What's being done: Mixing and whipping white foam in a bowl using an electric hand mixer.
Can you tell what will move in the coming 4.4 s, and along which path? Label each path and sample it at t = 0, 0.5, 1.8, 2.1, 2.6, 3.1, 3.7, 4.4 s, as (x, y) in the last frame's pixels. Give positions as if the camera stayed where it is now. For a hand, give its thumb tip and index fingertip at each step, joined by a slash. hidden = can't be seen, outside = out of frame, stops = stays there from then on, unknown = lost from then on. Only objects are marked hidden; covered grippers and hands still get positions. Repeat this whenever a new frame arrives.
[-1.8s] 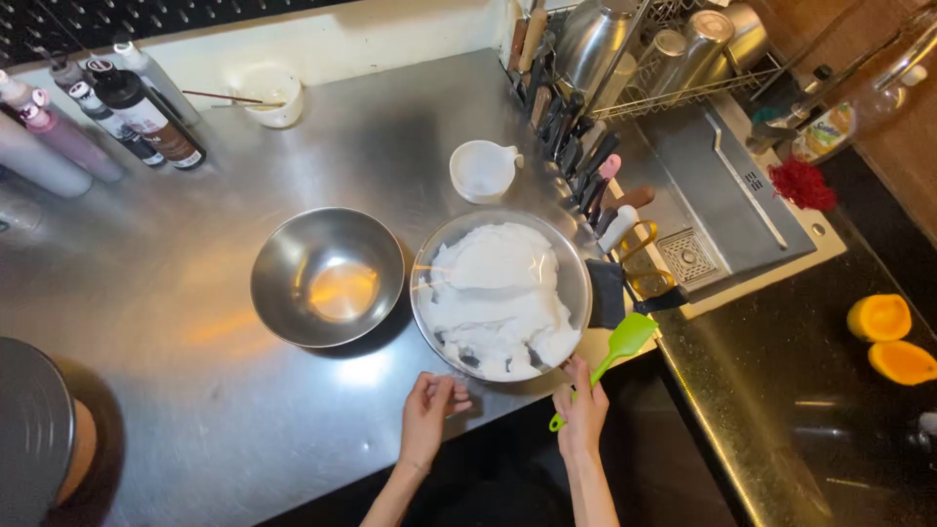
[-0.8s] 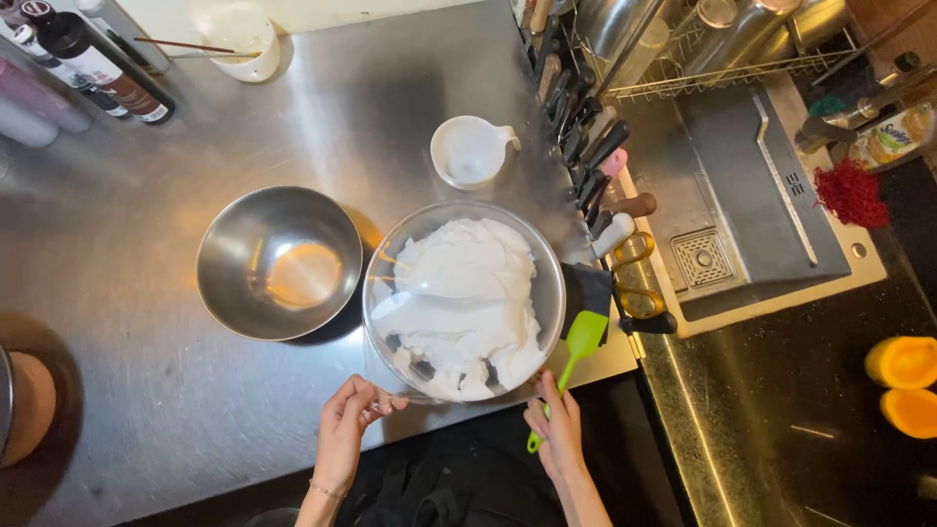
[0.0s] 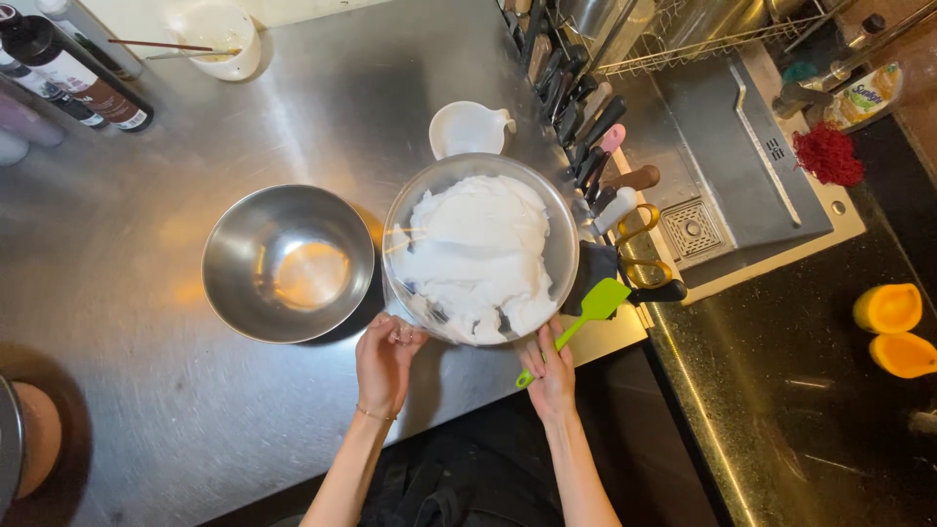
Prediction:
large steel bowl of white cream: (480, 249) (481, 249) (479, 250) (479, 250) (473, 252) (474, 258) (441, 267) (437, 260)
green silicone spatula: (577, 326) (556, 327) (592, 338) (580, 322) (521, 313) (503, 340) (313, 285) (522, 318)
clear plastic wrap: (476, 253) (475, 250) (477, 173) (479, 162) (463, 183) stops
left hand: (389, 322)/(386, 339) (370, 331)/(380, 349) (513, 134)/(517, 160) (498, 108)/(496, 149) (390, 330)/(415, 314) (382, 344)/(430, 332) (328, 395)/(357, 387) (391, 333)/(384, 304)
right hand: (547, 331)/(542, 315) (546, 329)/(529, 334) (557, 346)/(555, 327) (596, 367)/(624, 325) (552, 340)/(545, 321) (517, 346)/(515, 337) (341, 313)/(342, 295) (542, 345)/(549, 338)

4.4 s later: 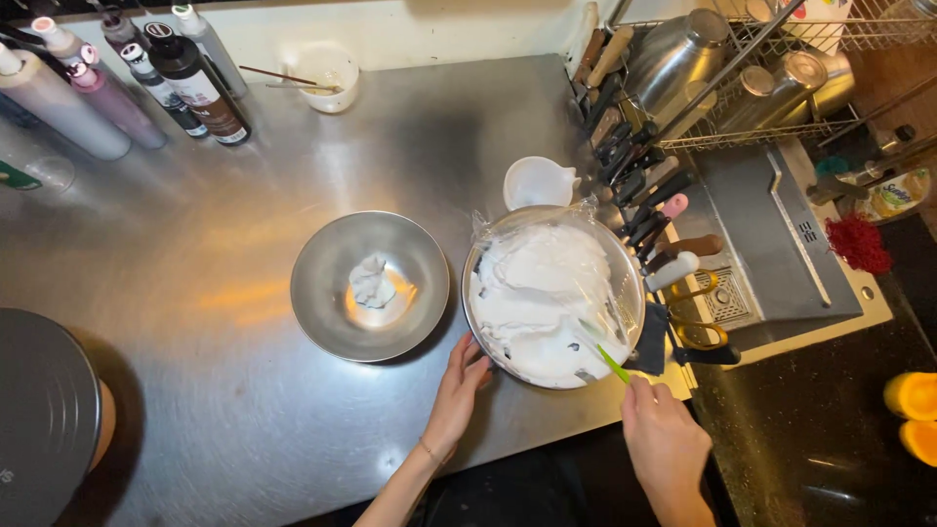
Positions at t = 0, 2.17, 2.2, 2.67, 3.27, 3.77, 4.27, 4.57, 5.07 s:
large steel bowl of white cream: (553, 297) (557, 314) (557, 314) (561, 313) (574, 316) (562, 311) stops
green silicone spatula: (611, 362) (442, 312) (449, 313) (587, 360) (568, 368) (558, 376) (446, 321) (601, 359) (577, 381)
left hand: (481, 361)/(469, 332) (192, 525)/outside (192, 525)/outside (468, 358)/(487, 353) (437, 364)/(490, 362) (418, 397)/(464, 401) (374, 428)/(406, 428) (441, 359)/(475, 359) (442, 367)/(491, 370)
right hand: (631, 389)/(637, 383) (465, 341)/(467, 328) (477, 342)/(479, 330) (604, 377)/(609, 374) (585, 373)/(583, 370) (579, 381)/(571, 374) (468, 347)/(474, 338) (621, 382)/(629, 367) (603, 421)/(604, 402)

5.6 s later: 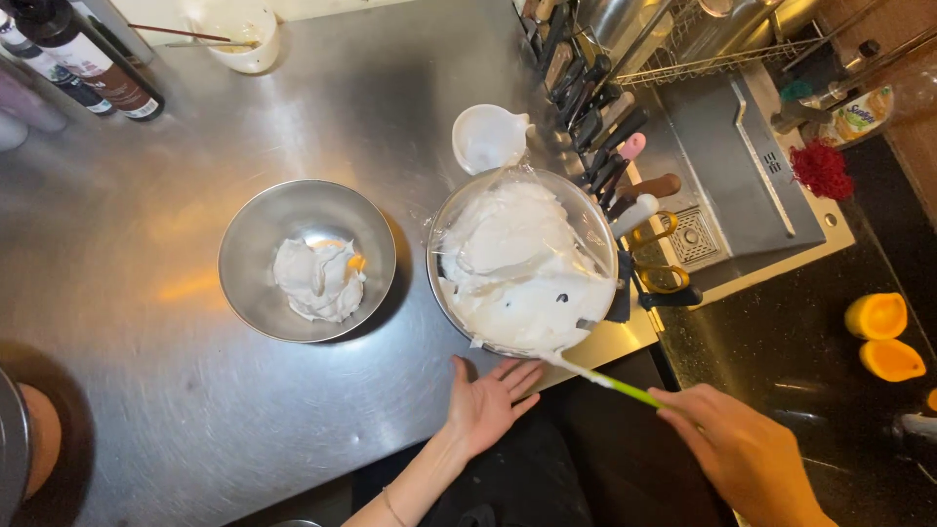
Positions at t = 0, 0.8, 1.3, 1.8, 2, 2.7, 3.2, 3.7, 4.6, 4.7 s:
large steel bowl of white cream: (521, 262) (535, 260) stops
green silicone spatula: (605, 382) (565, 358) (608, 304) (587, 344) (566, 360) (352, 310) (606, 335) (566, 306) (575, 347) (591, 346)
left hand: (453, 351)/(523, 356) (383, 367)/(432, 356) (423, 313)/(470, 317) (417, 323)/(470, 320) (413, 330)/(472, 325) (284, 434)/(311, 421) (421, 328)/(439, 317) (423, 320)/(466, 317) (405, 343)/(453, 347) (394, 354)/(434, 362)
right hand: (659, 416)/(653, 389) (605, 380)/(591, 382) (632, 322)/(630, 312) (611, 352)/(604, 343) (588, 371)/(578, 361) (389, 332)/(387, 320) (629, 355)/(635, 351) (581, 315)/(584, 310) (598, 361)/(593, 346) (609, 368)/(604, 349)

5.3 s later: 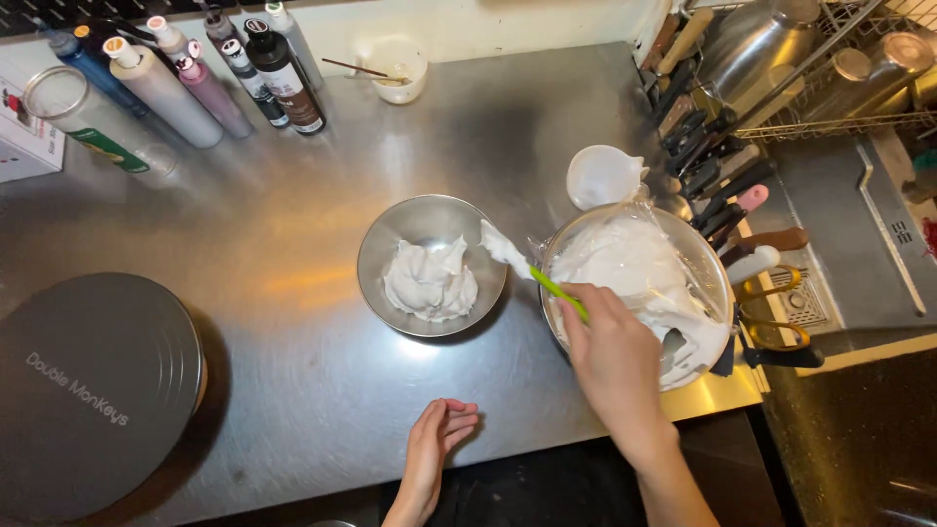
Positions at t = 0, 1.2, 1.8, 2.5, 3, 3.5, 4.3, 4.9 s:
green silicone spatula: (539, 277) (476, 327) (460, 355) (538, 349) (668, 390) (786, 411) (652, 346) (471, 278)
smaller steel mixing bowl: (432, 265) (431, 292) (434, 295) (435, 297) (438, 300) (438, 300) (438, 300) (412, 279)
left hand: (441, 398)/(467, 407) (377, 339)/(363, 309) (373, 336)/(364, 310) (314, 390)/(374, 359) (378, 379)/(372, 343) (529, 344)/(527, 324) (520, 357)/(508, 337) (386, 348)/(448, 322)
right hand: (563, 306)/(568, 294) (518, 325)/(505, 313) (480, 364)/(474, 354) (568, 377)/(554, 362) (711, 444)/(693, 404) (833, 455)/(813, 428) (685, 371)/(674, 349) (506, 280)/(502, 273)

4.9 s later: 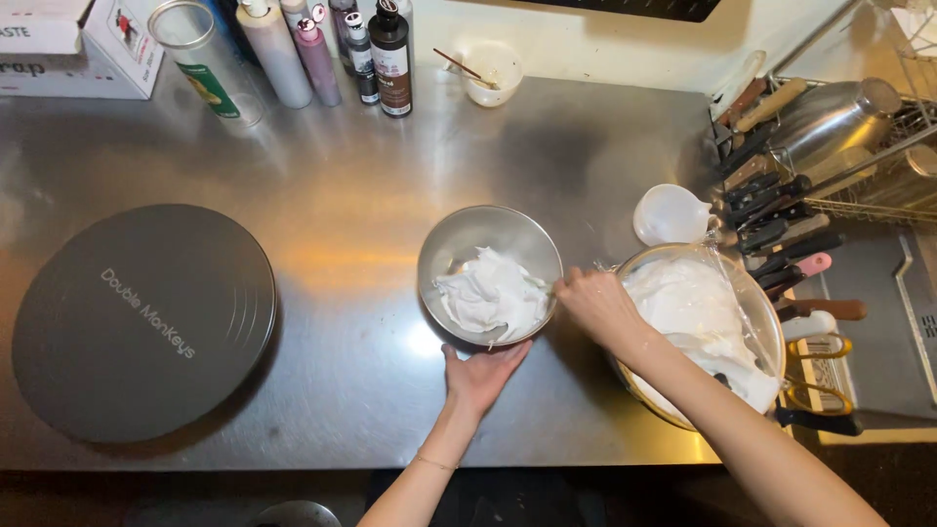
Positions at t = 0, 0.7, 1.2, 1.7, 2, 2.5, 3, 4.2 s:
green silicone spatula: (545, 285) (519, 347) (749, 418) (772, 461) (768, 440) (520, 368) (544, 311) (675, 318)
smaller steel mixing bowl: (489, 275) (516, 275) (513, 257) stops
clear plastic wrap: (679, 265) (679, 265) (679, 265) (679, 265) (679, 265) (679, 265) (679, 265) (758, 291)
left hand: (445, 336)/(507, 323) (468, 315)/(513, 320) (464, 355)/(487, 348) (451, 340)/(474, 330) (435, 344)/(458, 333) (364, 339)/(386, 327) (381, 325)/(405, 315) (767, 254)/(768, 247)
right hand: (580, 294)/(576, 286) (534, 361)/(526, 348) (753, 462)/(758, 438) (829, 522)/(811, 482) (786, 492)/(785, 463) (538, 387)/(540, 381) (553, 331)/(561, 324) (819, 379)/(822, 371)

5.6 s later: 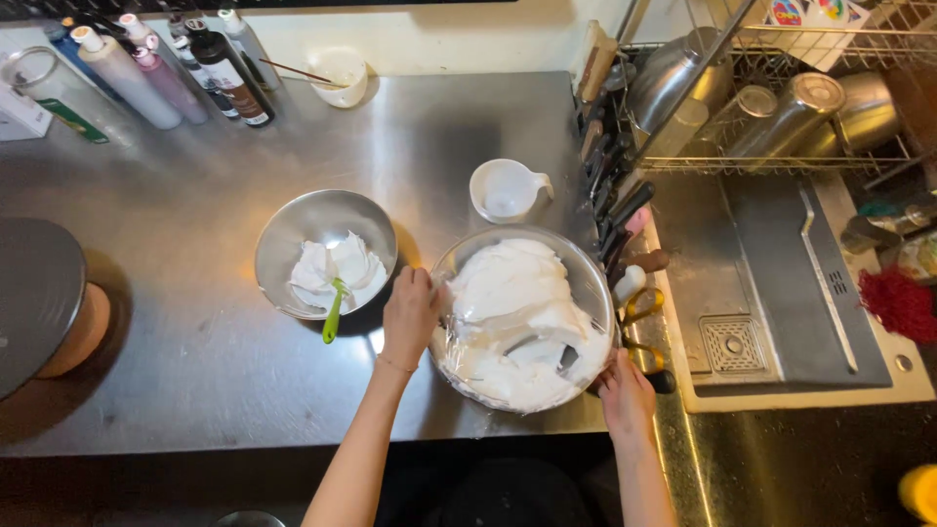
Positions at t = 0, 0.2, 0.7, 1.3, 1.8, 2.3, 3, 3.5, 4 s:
large steel bowl of white cream: (521, 319) (511, 316) (511, 316) (513, 321) (513, 321) (518, 326) (417, 513) hidden hidden
clear plastic wrap: (517, 324) (508, 323) (509, 324) (512, 330) (508, 335) (517, 330) (428, 506) hidden hidden
steel refrigerator door: hidden hidden hidden hidden hidden hidden hidden (390, 496) outside
left hand: (439, 287)/(424, 284) (417, 289)/(411, 296) (462, 415)/(461, 401) (490, 442)/(498, 420) (483, 430)/(495, 431) (457, 412)/(463, 407) outside/(368, 501) unknown
right hand: (624, 356)/(610, 350) (617, 361)/(608, 354) (617, 364)/(609, 364) (625, 367)/(612, 368) (612, 365)/(602, 365) (599, 367)/(588, 362) (557, 497)/(535, 489) (356, 460)/(360, 447) outside

